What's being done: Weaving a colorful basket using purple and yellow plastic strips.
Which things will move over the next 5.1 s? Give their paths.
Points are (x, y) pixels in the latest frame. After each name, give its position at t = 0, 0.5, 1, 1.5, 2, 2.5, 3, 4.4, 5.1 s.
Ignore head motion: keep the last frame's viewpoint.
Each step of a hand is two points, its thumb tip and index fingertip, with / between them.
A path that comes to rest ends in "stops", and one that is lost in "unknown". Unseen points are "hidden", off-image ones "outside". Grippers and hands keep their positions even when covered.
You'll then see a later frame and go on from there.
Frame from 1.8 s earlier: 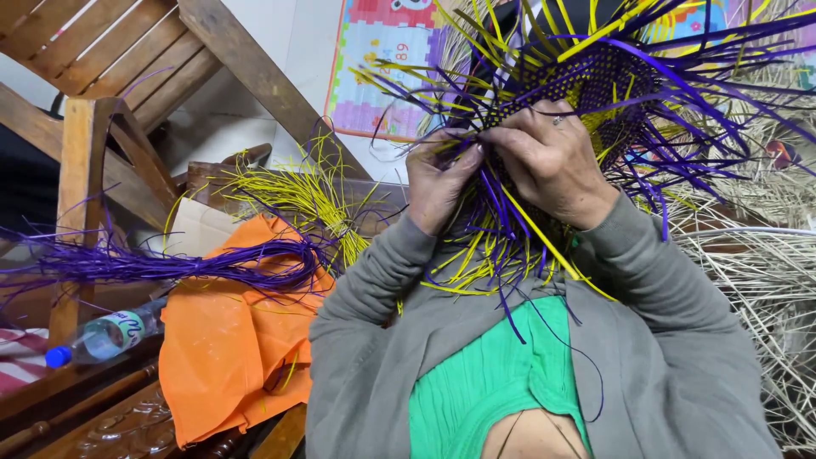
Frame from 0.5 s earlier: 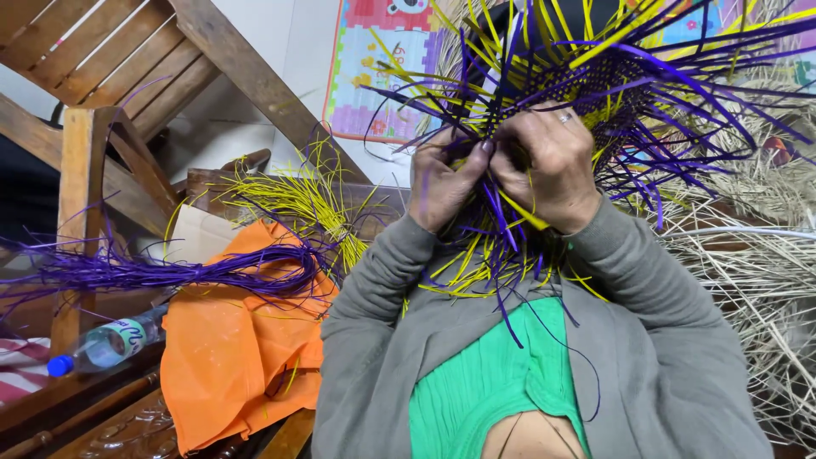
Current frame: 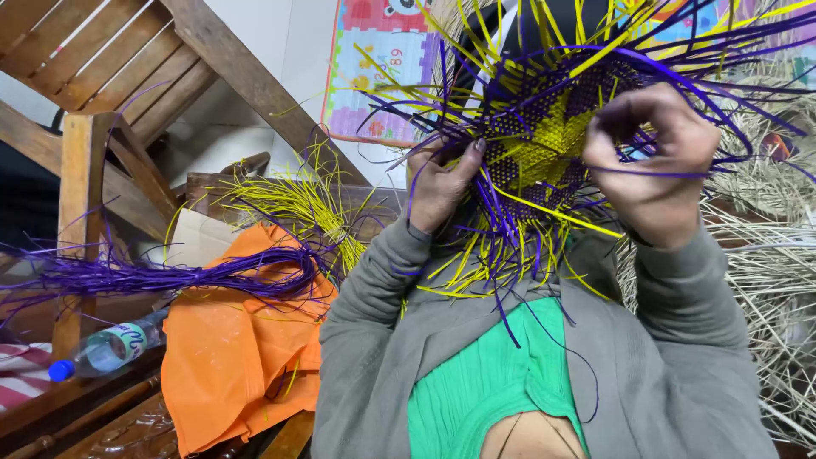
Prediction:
left hand: (480, 147)/(480, 138) (469, 172)/(477, 152) (443, 151)/(446, 148) (458, 149)/(462, 143) (463, 153)/(462, 148) (459, 149)/(468, 146) (468, 152)/(470, 144) (470, 154)/(468, 138) (475, 151)/(471, 137)
right hand: (596, 127)/(609, 125) (441, 223)/(424, 216) (505, 140)/(496, 120) (483, 155)/(476, 138) (472, 151)/(471, 133) (484, 166)/(480, 155) (474, 139)/(479, 127) (481, 148)/(475, 129) (481, 149)/(475, 126)

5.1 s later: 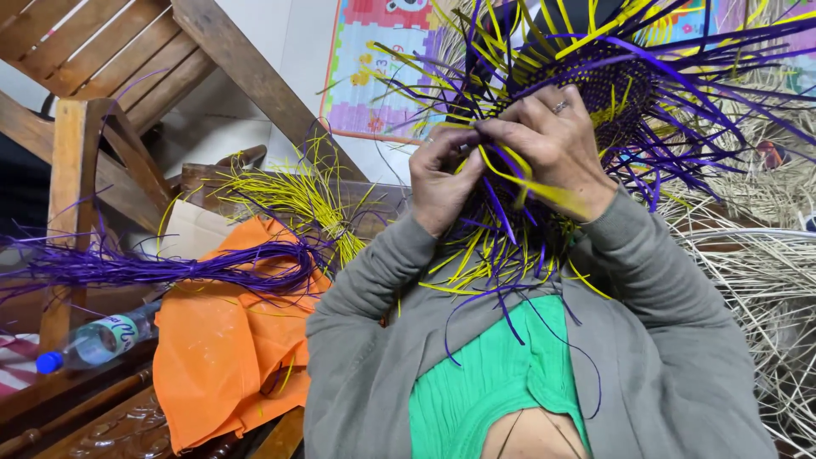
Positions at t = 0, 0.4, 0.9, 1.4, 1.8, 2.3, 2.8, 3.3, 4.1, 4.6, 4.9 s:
left hand: (482, 151)/(479, 136) (474, 135)/(479, 133) (454, 144)/(462, 132) (465, 146)/(466, 146) (473, 151)/(471, 141) (475, 147)/(479, 143) (478, 146)/(478, 132) (478, 147)/(477, 133) (482, 142)/(485, 132) (483, 152)/(481, 129) (481, 132)/(479, 124)
right hand: (489, 149)/(484, 125) (480, 163)/(485, 155) (510, 147)/(493, 121) (493, 145)/(484, 133) (484, 146)/(485, 126) (493, 161)/(489, 150) (491, 138)/(491, 118) (499, 151)/(490, 142) (509, 162)/(503, 157) (501, 150)/(491, 125) (477, 179)/(469, 175)

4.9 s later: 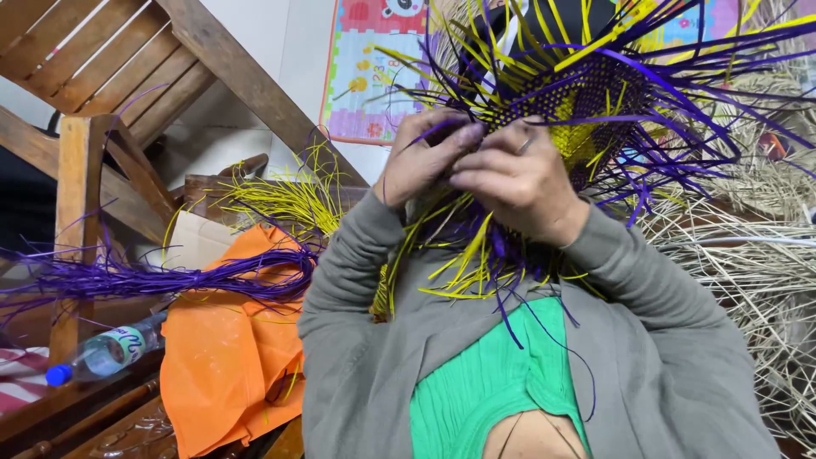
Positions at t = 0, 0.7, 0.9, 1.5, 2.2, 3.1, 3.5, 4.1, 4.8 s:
left hand: (474, 132)/(473, 124) (404, 149)/(408, 140) (445, 159)/(448, 134) (460, 151)/(461, 135) (471, 161)/(470, 150) (470, 149)/(471, 148) (469, 152)/(468, 137) (471, 153)/(473, 139) (481, 151)/(473, 139)
right hand: (471, 180)/(463, 175) (506, 154)/(500, 128) (500, 163)/(493, 137) (490, 160)/(487, 140) (486, 151)/(484, 126) (497, 165)/(485, 151) (486, 138)/(485, 124) (488, 150)/(497, 132) (493, 131)/(498, 118)

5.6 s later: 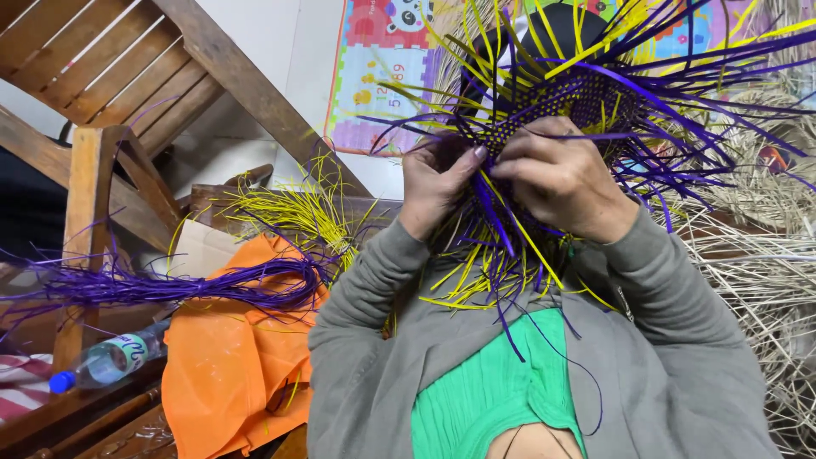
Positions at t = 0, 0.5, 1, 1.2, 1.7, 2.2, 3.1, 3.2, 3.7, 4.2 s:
left hand: (479, 153)/(478, 146) (480, 157)/(474, 149) (471, 150)/(468, 156) (463, 151)/(470, 137) (419, 147)/(419, 139) (452, 152)/(450, 139) (457, 147)/(455, 145) (457, 150)/(460, 151) (461, 160)/(465, 156) (468, 169)/(463, 160)
right hand: (511, 186)/(498, 178) (496, 153)/(488, 134) (456, 203)/(448, 195) (452, 216)/(442, 205) (494, 154)/(489, 125) (491, 163)/(482, 132) (487, 164)/(484, 134) (489, 165)/(486, 135) (487, 169)/(476, 146) (484, 157)/(482, 135)

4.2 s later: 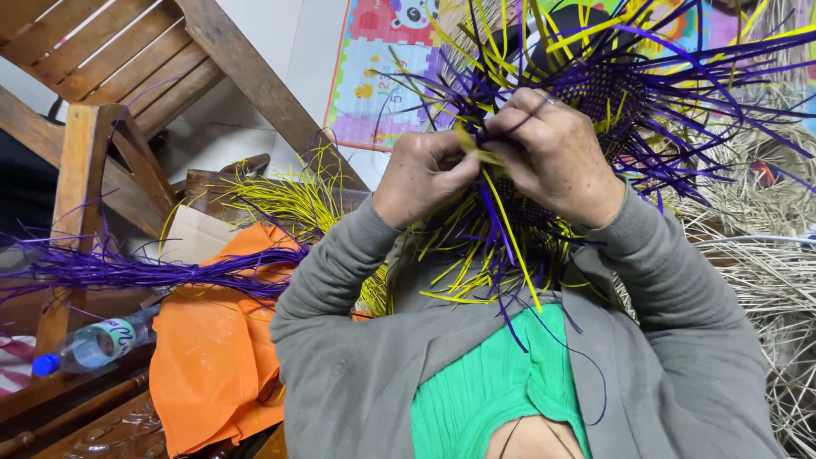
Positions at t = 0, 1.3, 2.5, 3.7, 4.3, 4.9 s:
left hand: (475, 160)/(470, 151) (474, 150)/(472, 140) (476, 149)/(477, 129) (481, 142)/(478, 134) (470, 137)/(467, 126) (480, 139)/(469, 142)
right hand: (493, 147)/(493, 125) (491, 144)/(490, 123) (495, 136)/(489, 113) (494, 130)/(506, 121) (499, 137)/(496, 119) (493, 123)/(499, 114)

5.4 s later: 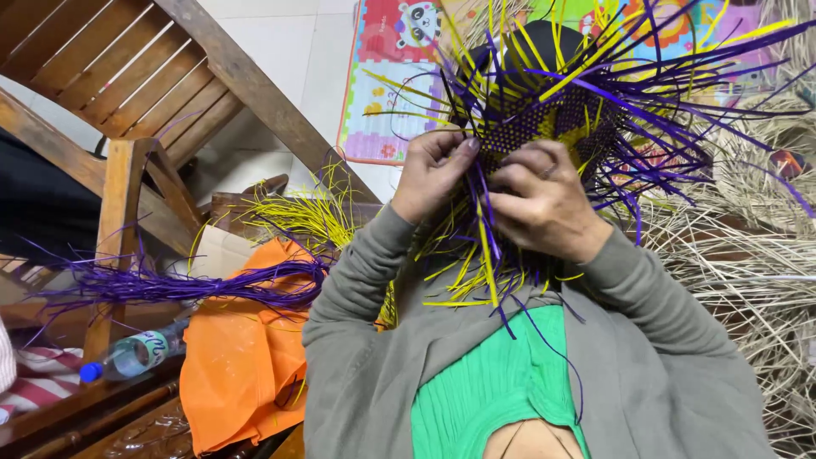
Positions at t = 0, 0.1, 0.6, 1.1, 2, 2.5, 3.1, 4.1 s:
left hand: (476, 144)/(469, 160) (477, 146)/(466, 158) (469, 152)/(467, 145) (458, 144)/(462, 145) (462, 161)/(459, 150) (462, 168)/(459, 160) (466, 151)/(465, 149) (471, 147)/(476, 144)
right hand: (492, 207)/(490, 200) (505, 206)/(490, 191) (471, 206)/(473, 191) (476, 200)/(478, 183) (484, 177)/(482, 162) (470, 175)/(473, 156) (479, 191)/(473, 179) (486, 200)/(482, 187)

